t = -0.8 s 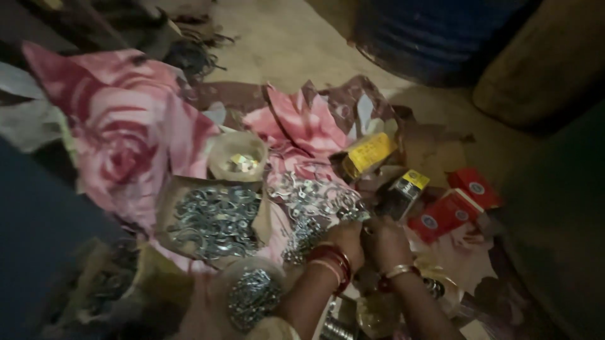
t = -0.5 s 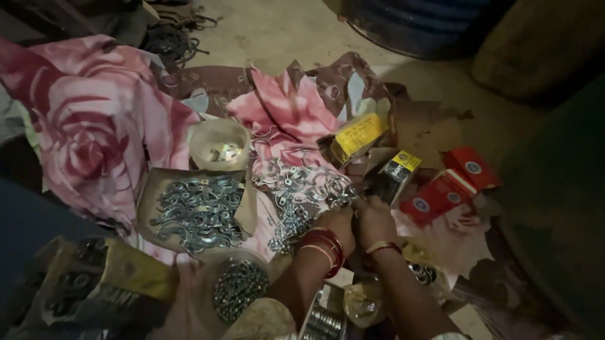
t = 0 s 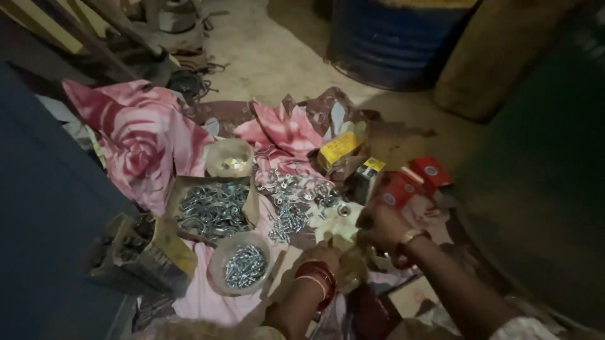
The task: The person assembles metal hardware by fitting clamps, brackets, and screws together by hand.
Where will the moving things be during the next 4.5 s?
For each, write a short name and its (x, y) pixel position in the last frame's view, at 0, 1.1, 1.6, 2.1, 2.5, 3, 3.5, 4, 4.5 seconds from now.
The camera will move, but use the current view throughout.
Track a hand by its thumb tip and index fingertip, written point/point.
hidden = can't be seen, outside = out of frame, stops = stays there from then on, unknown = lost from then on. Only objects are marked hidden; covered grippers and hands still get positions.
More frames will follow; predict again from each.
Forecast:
metal ring: (344, 211) (344, 211) (344, 211) (344, 211) (344, 211) (344, 211) (344, 211) (339, 212) (330, 206)
small yellowish plastic bag of metal parts: (349, 268) (362, 254) (356, 255) (356, 255) (356, 255) (360, 257) (353, 250) stops
left hand: (338, 267)/(332, 262) (338, 252)/(332, 249) (337, 219)/(333, 216) (336, 212)/(338, 210) (332, 229)/(335, 232) (343, 250)/(332, 244) (333, 217)/(325, 220) (336, 216)/(333, 222) (327, 211)/(322, 217)
right hand: (357, 236)/(362, 231) (367, 253)/(368, 251) (364, 215)/(365, 212) (345, 210)/(343, 208) (356, 215)/(363, 211) (359, 245)/(361, 245) (365, 217)/(365, 216) (348, 217)/(349, 215) (335, 210)/(336, 203)

